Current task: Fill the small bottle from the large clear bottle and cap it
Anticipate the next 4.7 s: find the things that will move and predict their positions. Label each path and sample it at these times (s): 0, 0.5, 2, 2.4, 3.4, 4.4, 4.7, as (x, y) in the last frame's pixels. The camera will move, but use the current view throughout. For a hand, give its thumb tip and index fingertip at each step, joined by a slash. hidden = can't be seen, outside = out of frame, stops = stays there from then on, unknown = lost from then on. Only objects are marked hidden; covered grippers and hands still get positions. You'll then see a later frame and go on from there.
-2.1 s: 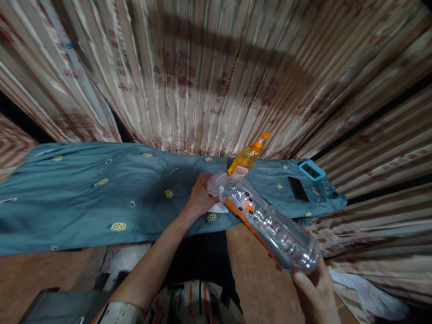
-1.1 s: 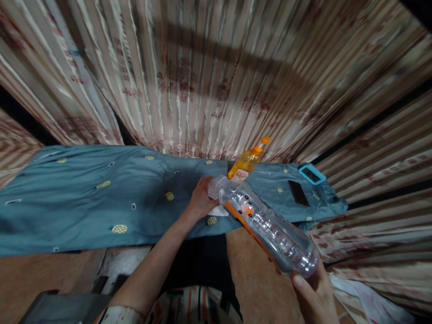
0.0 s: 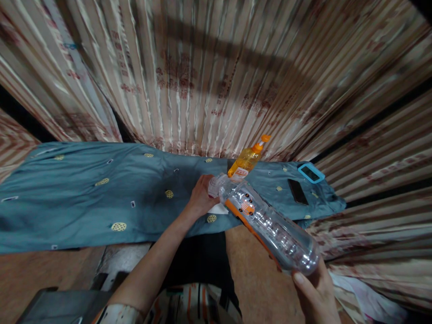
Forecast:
right hand: (291, 261)/(294, 235) (292, 261)/(296, 235) (289, 262)/(296, 235) (288, 265)/(296, 237) (287, 269)/(298, 236) (282, 268)/(293, 238) (280, 271)/(292, 240)

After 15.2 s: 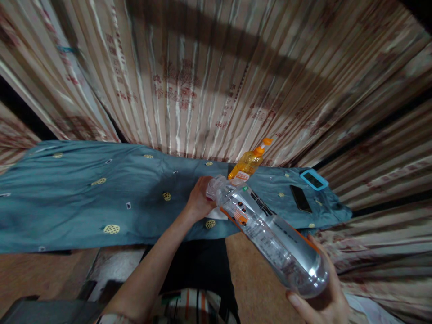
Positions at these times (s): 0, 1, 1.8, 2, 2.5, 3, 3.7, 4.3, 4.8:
right hand: (280, 279)/(309, 245) (280, 277)/(306, 244) (281, 284)/(305, 244) (281, 284)/(306, 244) (285, 285)/(303, 244) (284, 282)/(303, 244) (287, 279)/(304, 248) (288, 284)/(302, 249) (285, 279)/(302, 248)

